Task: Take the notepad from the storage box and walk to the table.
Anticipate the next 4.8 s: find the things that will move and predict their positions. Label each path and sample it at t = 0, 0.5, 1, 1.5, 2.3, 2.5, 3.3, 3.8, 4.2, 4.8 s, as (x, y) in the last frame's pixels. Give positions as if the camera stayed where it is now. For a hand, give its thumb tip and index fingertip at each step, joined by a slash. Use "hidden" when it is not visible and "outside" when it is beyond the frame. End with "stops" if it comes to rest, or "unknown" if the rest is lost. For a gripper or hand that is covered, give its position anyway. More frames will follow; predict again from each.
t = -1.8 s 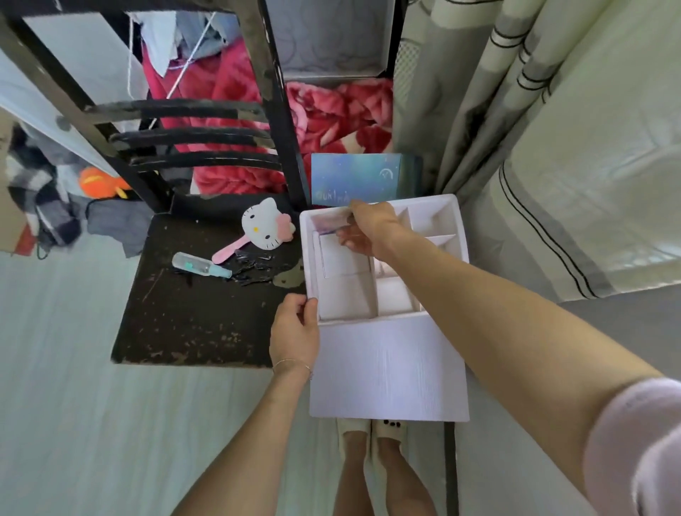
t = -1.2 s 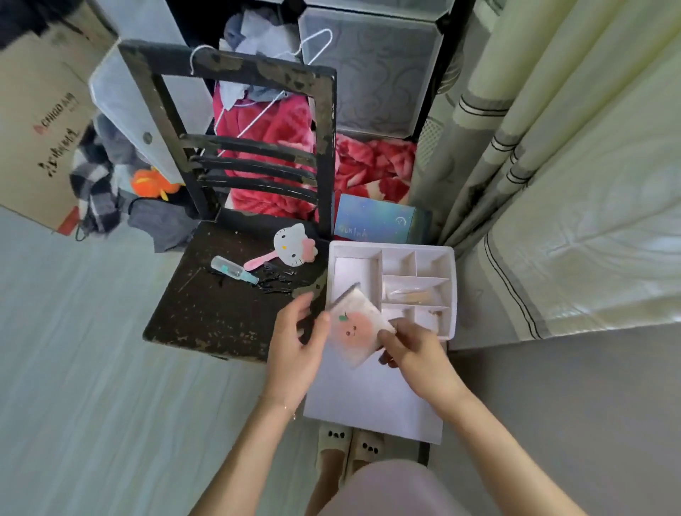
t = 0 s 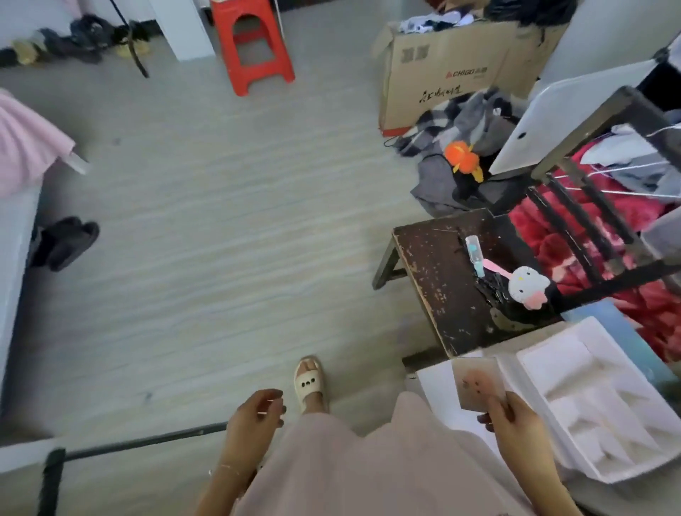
small peach-print notepad: (479, 383) (312, 256) (271, 170) (208, 96) (164, 27) (160, 9) outside outside outside outside
left hand: (276, 401)/(283, 395) (150, 306)/(160, 300) (154, 212)/(162, 213) (120, 135)/(125, 133) (84, 48)/(90, 49) (82, 25)/(86, 25) outside outside outside outside
right hand: (492, 396)/(485, 405) (324, 265)/(316, 271) (280, 171)/(276, 177) (214, 90)/(215, 98) (169, 26)/(163, 28) (163, 6)/(160, 10) outside outside outside outside

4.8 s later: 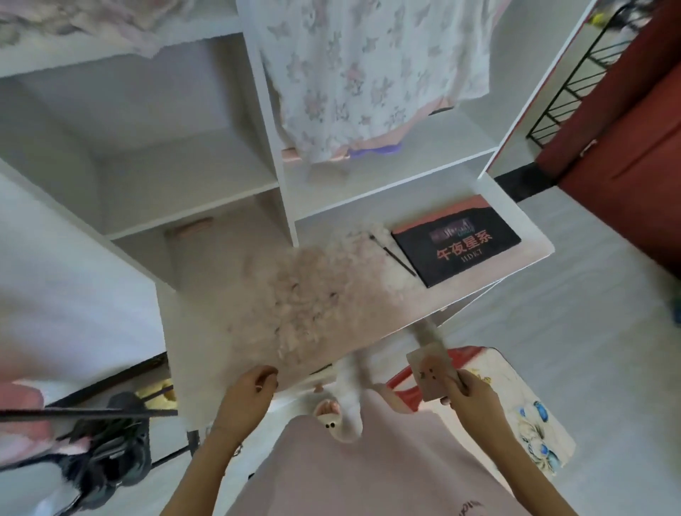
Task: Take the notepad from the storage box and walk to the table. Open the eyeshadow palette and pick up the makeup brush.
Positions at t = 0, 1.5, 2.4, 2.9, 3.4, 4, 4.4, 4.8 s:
small peach-print notepad: (432, 371) (402, 237) (410, 245) (350, 263) (335, 266) (349, 265) stops
black eyeshadow palette: (456, 240) (456, 240) (456, 240) (456, 240) (456, 240) (461, 238) (471, 234) (470, 229)
left hand: (272, 377)/(282, 373) (395, 251)/(373, 239) (399, 255)/(417, 258) (339, 254)/(332, 252) (325, 260)/(311, 259) (416, 265)/(411, 257) (430, 257)/(428, 248) (424, 218)/(434, 209)
right hand: (446, 376)/(446, 398) (411, 233)/(414, 231) (426, 225)/(415, 235) (399, 238)/(386, 235) (395, 242)/(380, 229) (447, 283)/(423, 245) (450, 263)/(427, 243) (445, 199)/(444, 196)

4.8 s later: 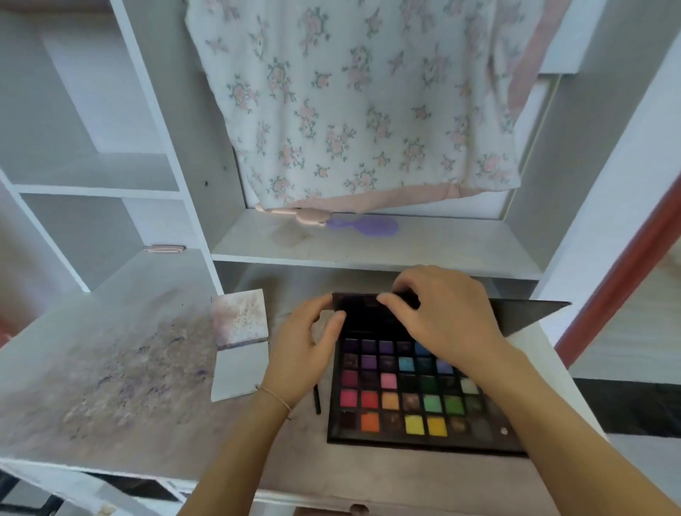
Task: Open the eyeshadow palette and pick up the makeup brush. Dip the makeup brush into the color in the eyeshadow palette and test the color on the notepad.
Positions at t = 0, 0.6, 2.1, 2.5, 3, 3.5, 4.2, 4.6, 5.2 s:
small peach-print notepad: (240, 344) (240, 344) (240, 344) (249, 334) (247, 343) (259, 347) (286, 361) stops
black eyeshadow palette: (436, 372) (421, 398) (419, 370) (416, 360) (410, 351) stops
thin black makeup brush: (317, 399) (317, 399) (317, 399) (317, 399) (307, 347) (392, 352) (426, 385) (379, 331) (375, 331)
left hand: (344, 311)/(353, 298) (311, 322)/(327, 321) (333, 326)/(331, 298) (252, 333)/(254, 317) (233, 351)/(221, 325) (248, 338)/(227, 315) (271, 340)/(263, 336) (264, 338)/(268, 333) (263, 336)/(266, 332)
right hand: (375, 288)/(390, 291) (353, 301)/(346, 281) (349, 325)/(353, 297) (321, 312)/(329, 301) (292, 327)/(300, 337) (376, 323)/(365, 314) (388, 364)/(380, 356) (352, 328)/(352, 328) (349, 325)/(352, 338)

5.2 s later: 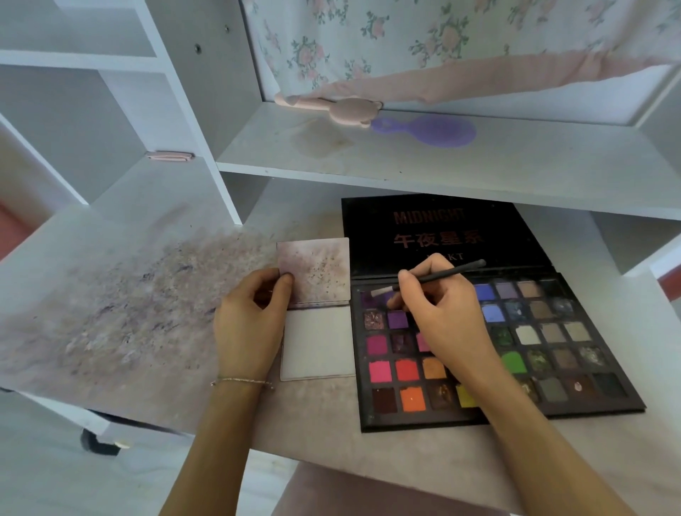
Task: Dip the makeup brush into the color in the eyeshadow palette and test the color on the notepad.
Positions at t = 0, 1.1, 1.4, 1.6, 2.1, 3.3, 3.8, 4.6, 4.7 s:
thin black makeup brush: (429, 278) (343, 272) (259, 281) (258, 280) (260, 287) (261, 291) (348, 244) (453, 272) (453, 272)
right hand: (397, 270)/(402, 287) (360, 272)/(357, 282) (319, 282)/(320, 292) (318, 284)/(319, 296) (311, 291)/(315, 301) (311, 293)/(315, 303) (389, 256)/(370, 252) (429, 279)/(420, 289) (430, 280)/(422, 289)

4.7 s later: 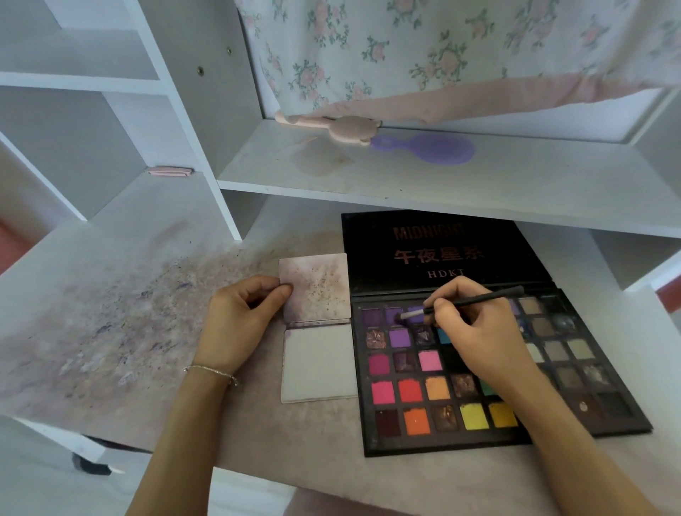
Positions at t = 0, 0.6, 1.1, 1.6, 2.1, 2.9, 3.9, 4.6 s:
thin black makeup brush: (461, 303) (417, 296) (348, 311) (344, 316) (343, 316) (343, 318) (471, 267) (471, 291)
right hand: (432, 298)/(425, 308) (388, 293)/(383, 292) (325, 315)/(324, 318) (321, 318)/(319, 323) (320, 318)/(319, 323) (320, 319)/(319, 325) (436, 269)/(423, 266) (441, 294)/(436, 305)

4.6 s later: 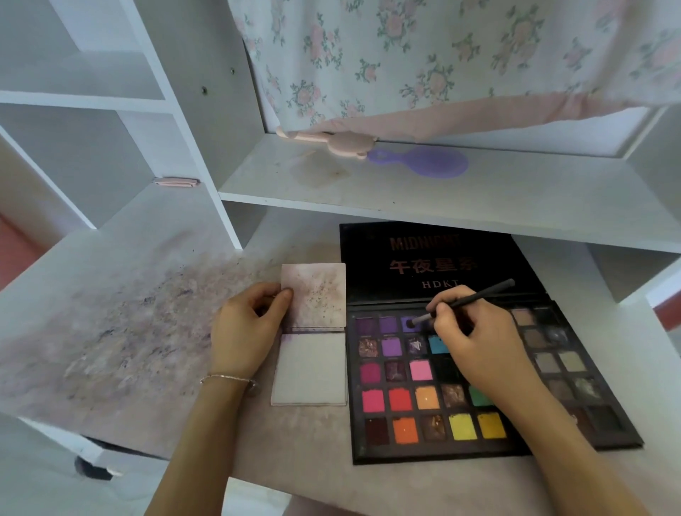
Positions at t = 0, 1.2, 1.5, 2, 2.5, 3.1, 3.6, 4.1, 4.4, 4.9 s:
small peach-print notepad: (313, 333) (314, 335) (314, 334) (314, 335) (314, 335) (315, 335) (313, 333) (301, 329) (281, 332) (278, 335)
black eyeshadow palette: (470, 330) (470, 330) (470, 330) (470, 330) (470, 330) (470, 330) (470, 330) (465, 329) (438, 333) (431, 333)
thin black makeup brush: (461, 302) (345, 324) (346, 329) (342, 331) (341, 332) (342, 329) (413, 303) (457, 327) (422, 324) (438, 288)
left hand: (286, 290)/(290, 289) (287, 289)/(291, 288) (286, 289)/(290, 289) (287, 289)/(289, 289) (286, 289)/(289, 288) (287, 289)/(289, 287) (285, 288)/(289, 287) (268, 284)/(275, 290) (250, 285)/(257, 289) (252, 287)/(259, 291)
right hand: (432, 304)/(426, 315) (320, 325)/(318, 329) (322, 331)/(316, 334) (320, 335)/(314, 338) (318, 335)/(314, 337) (319, 331)/(314, 334) (388, 300)/(373, 292) (437, 313)/(428, 290) (403, 314)/(397, 290) (411, 281)/(396, 272)

